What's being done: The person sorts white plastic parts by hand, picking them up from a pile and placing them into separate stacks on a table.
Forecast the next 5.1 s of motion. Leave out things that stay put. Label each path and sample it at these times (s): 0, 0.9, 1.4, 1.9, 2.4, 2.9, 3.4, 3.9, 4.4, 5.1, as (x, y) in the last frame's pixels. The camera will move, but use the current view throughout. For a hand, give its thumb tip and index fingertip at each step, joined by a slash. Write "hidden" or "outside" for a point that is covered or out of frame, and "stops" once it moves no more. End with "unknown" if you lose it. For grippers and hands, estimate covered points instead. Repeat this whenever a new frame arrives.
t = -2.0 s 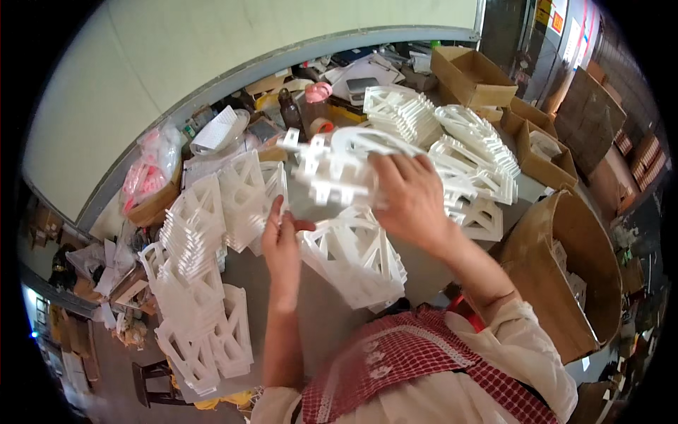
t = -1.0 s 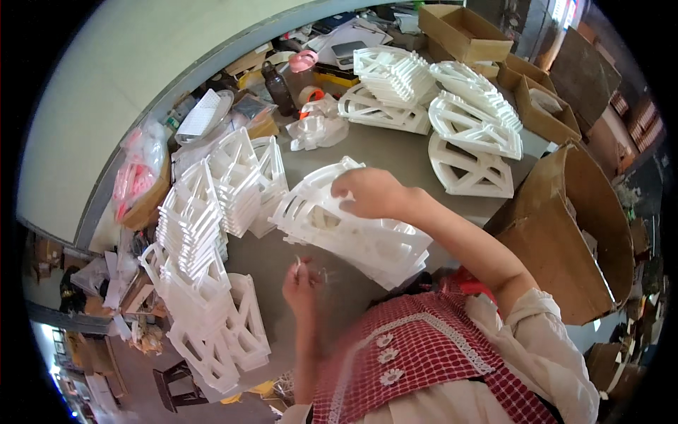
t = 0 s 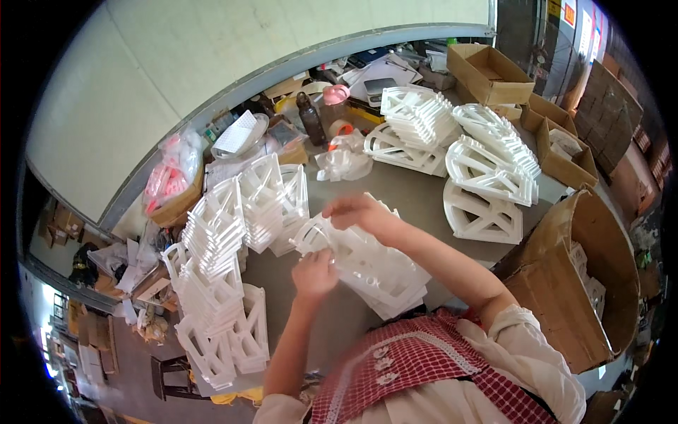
bunch of white plastic fan-shaped frames: (366, 252) (366, 252) (366, 252) (366, 252) (366, 252) (366, 252) (357, 242) hidden hidden hidden
thin white plastic scrap strip: (335, 263) (228, 353) (259, 399) outside hidden hidden hidden hidden hidden hidden
white plastic fan-shaped frame: hidden hidden hidden hidden hidden hidden hidden (325, 236) (317, 312) (312, 318)
left hand: (332, 260)/(328, 255) (227, 350)/(228, 347) (250, 404)/(253, 398) outside (299, 407)/(291, 402) (327, 375)/(334, 373) (343, 274)/(359, 268) (322, 291)/(333, 280) (324, 341)/(297, 331) (324, 341)/(301, 326)
right hand: (335, 225)/(329, 220) (391, 246)/(404, 228) (409, 223)/(403, 213) (380, 214)/(375, 205) (409, 249)/(414, 232) (392, 268)/(409, 235) (364, 292)/(362, 261) (386, 266)/(383, 250) (354, 299)/(348, 283) (356, 245)/(362, 233)

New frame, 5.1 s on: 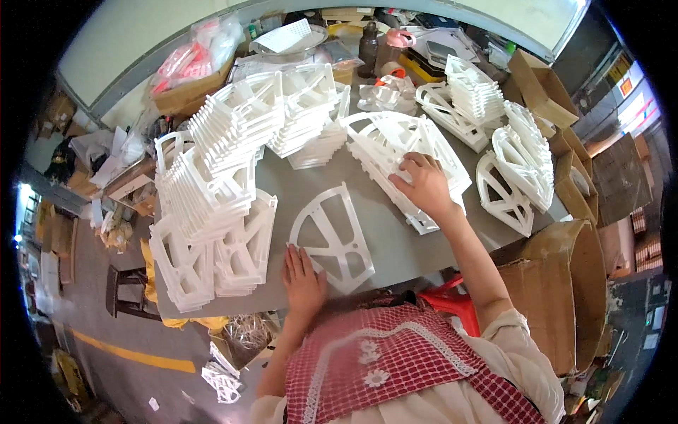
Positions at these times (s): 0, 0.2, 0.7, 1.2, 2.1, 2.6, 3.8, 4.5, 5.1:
white plastic fan-shaped frame: (333, 238) (333, 238) (333, 238) (360, 250) (375, 273) (426, 278) (447, 233) hidden hidden
white plastic fan-shaped frame: (408, 159) (408, 158) (371, 157) (313, 208) (326, 254) (333, 262) (336, 241) stops
white plastic fan-shaped frame: hidden hidden hidden (413, 155) (413, 155) (413, 155) (406, 130) (460, 225) (446, 231)
left hand: (320, 273)/(300, 251) (311, 275)/(295, 252) (338, 266)/(323, 239) (305, 252)/(302, 238) (293, 277)/(297, 269) (301, 279)/(303, 271) (310, 269)/(298, 250) (307, 267)/(303, 255) (308, 267)/(305, 255)
right hand: (396, 179)/(405, 169) (400, 177)/(407, 168) (384, 210)/(393, 195) (391, 265)/(397, 259) (400, 298)/(401, 297) (455, 296)/(454, 285) (392, 154)/(395, 143) (477, 223)/(472, 228) (468, 239)/(470, 235)

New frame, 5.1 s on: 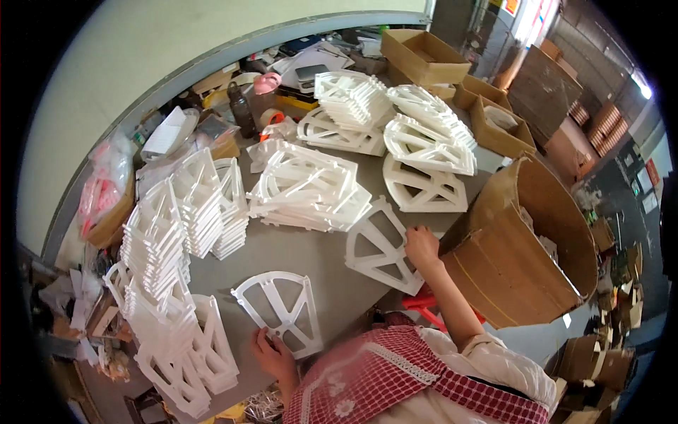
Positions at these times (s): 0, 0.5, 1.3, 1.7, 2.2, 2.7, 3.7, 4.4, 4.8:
white plastic fan-shaped frame: (307, 178) (307, 170) (297, 207) (380, 265) (379, 249) (377, 256) stops
white plastic fan-shaped frame: hidden hidden hidden (307, 177) (307, 177) (302, 177) (286, 302) (288, 310) (288, 310)
white plastic fan-shaped frame: hidden hidden hidden hidden hidden hidden (301, 192) (296, 192) (300, 250)
right hand: (409, 241)/(410, 237) (334, 165)/(338, 158) (341, 210)/(337, 204) (425, 277)/(418, 267) (413, 256)/(419, 249) (335, 171)/(345, 166) (297, 347)/(279, 335) (302, 202)/(303, 194) (288, 290)/(282, 276)

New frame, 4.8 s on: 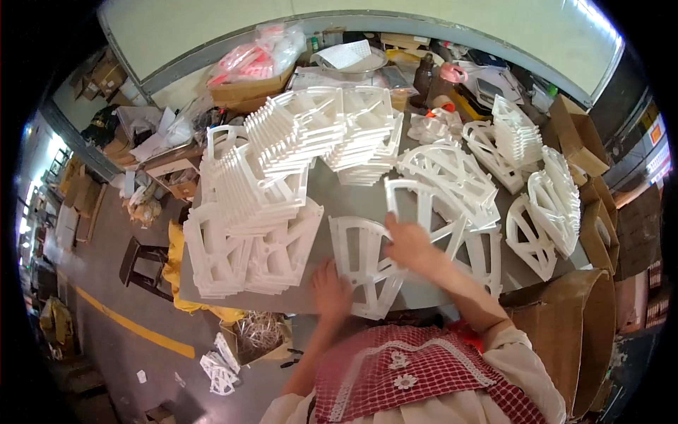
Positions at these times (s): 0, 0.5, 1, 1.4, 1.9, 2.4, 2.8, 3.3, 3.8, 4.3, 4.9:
white plastic fan-shaped frame: (426, 220) (390, 256) (366, 261) stops
white plastic fan-shaped frame: hidden (449, 178) (449, 178) (450, 174) (441, 247) (469, 264) (469, 272) hidden hidden hidden hidden
white plastic fan-shaped frame: hidden hidden hidden hidden (463, 181) (463, 181) (461, 178) (481, 256) (481, 271) (477, 266) (482, 265)
right hand: (390, 245)/(392, 232) (382, 283)/(373, 267) (391, 250)/(384, 233) (454, 186)/(452, 177) (470, 241)/(468, 234) (492, 270)/(495, 260) (475, 208)/(474, 199) (461, 304)/(471, 295) (455, 319)/(465, 312) (453, 314)/(462, 308) (457, 300)/(466, 297)

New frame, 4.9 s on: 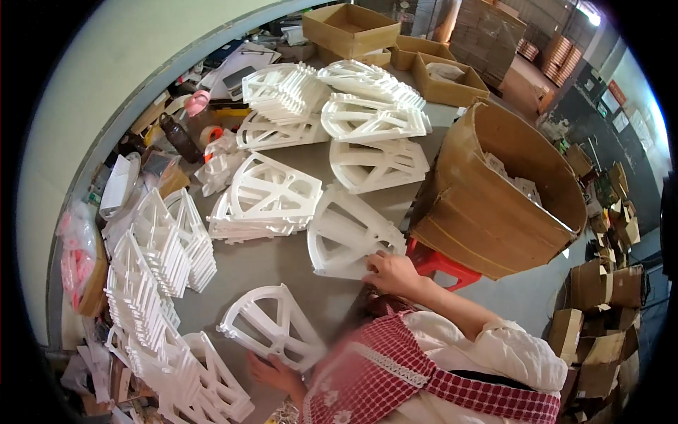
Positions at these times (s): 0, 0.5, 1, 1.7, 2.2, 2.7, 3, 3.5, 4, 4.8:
white plastic fan-shaped frame: (273, 189) (269, 186) (257, 199) (264, 318) (266, 328) (266, 328) hidden hidden hidden hidden
white plastic fan-shaped frame: hidden hidden hidden (255, 207) (258, 202) (261, 285) (263, 322) (262, 321) (262, 314) (264, 315)
right hand: (366, 277)/(371, 266) (313, 184)/(319, 178) (288, 181)/(287, 174) (286, 356)/(274, 353) (273, 209)/(272, 209) (258, 301)/(254, 293) (270, 338)/(264, 331) (267, 337)/(268, 331) (255, 327)/(259, 320) (255, 342)/(265, 327)

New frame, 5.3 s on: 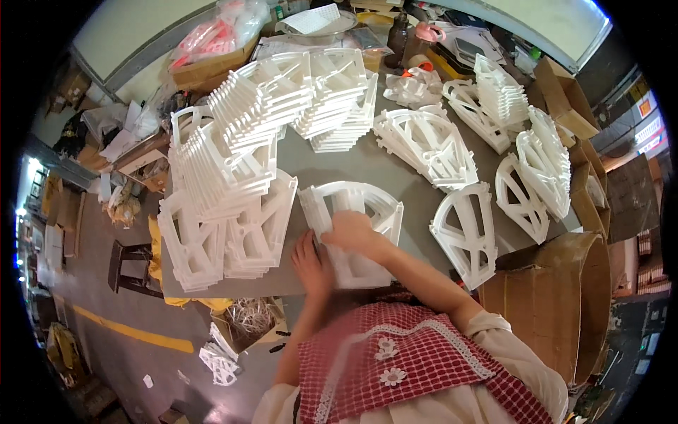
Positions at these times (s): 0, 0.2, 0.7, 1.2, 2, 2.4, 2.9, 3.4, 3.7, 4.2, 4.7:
white plastic fan-shaped frame: (428, 146) (428, 146) (428, 146) (428, 146) (428, 146) (428, 146) (420, 147) (352, 215) stops
white plastic fan-shaped frame: hidden hidden hidden hidden hidden hidden hidden (430, 146) (430, 146) (429, 142) (465, 205)
left hand: (319, 247)/(311, 232) (312, 247)/(311, 232) (308, 238)/(295, 223) (314, 239)/(295, 225) (313, 235)/(298, 225) (329, 243)/(297, 223) (328, 242)/(302, 226) (330, 238)/(304, 225) (330, 238)/(304, 224) (331, 241)/(303, 224) (324, 236)/(293, 218)
right hand: (323, 237)/(339, 233) (325, 240)/(338, 234) (315, 230)/(321, 193) (314, 227)/(322, 194) (309, 222)/(323, 188) (398, 157)/(415, 135) (401, 163)/(408, 163) (328, 233)/(341, 224) (326, 235)/(340, 230) (419, 160)/(420, 154) (492, 209)/(491, 212)

